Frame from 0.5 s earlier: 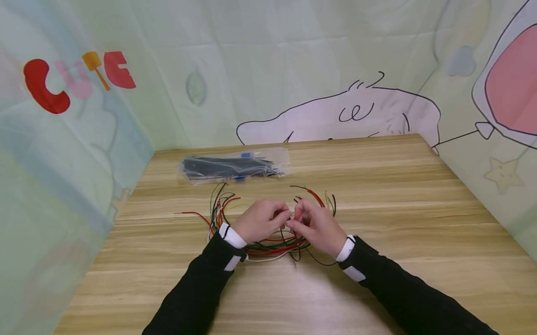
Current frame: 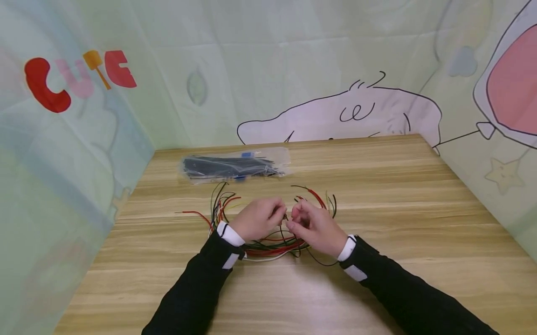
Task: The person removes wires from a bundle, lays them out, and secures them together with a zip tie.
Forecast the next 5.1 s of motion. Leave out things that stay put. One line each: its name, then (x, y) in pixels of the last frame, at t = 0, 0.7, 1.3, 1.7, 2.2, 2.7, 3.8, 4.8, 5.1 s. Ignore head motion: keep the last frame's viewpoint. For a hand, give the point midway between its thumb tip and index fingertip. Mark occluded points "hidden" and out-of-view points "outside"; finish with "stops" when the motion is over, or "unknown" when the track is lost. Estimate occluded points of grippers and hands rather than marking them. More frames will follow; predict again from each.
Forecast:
black zip tie: (285, 238) (286, 237) (285, 237) (286, 237) (286, 238) (286, 237) (288, 229) (287, 210) (279, 204)
right hand: (294, 224) (294, 229) (294, 228) (292, 222) (293, 232) (294, 228) (295, 229) (295, 235) (296, 242)

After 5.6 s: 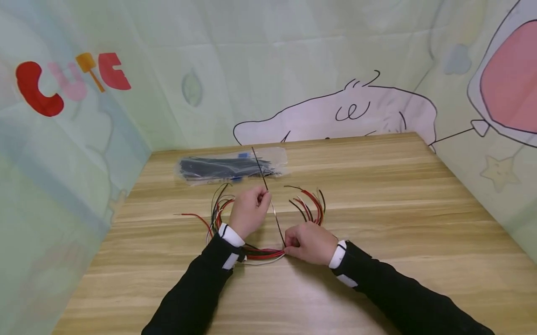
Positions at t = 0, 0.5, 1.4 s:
left hand: (274, 197) (288, 220) (277, 220)

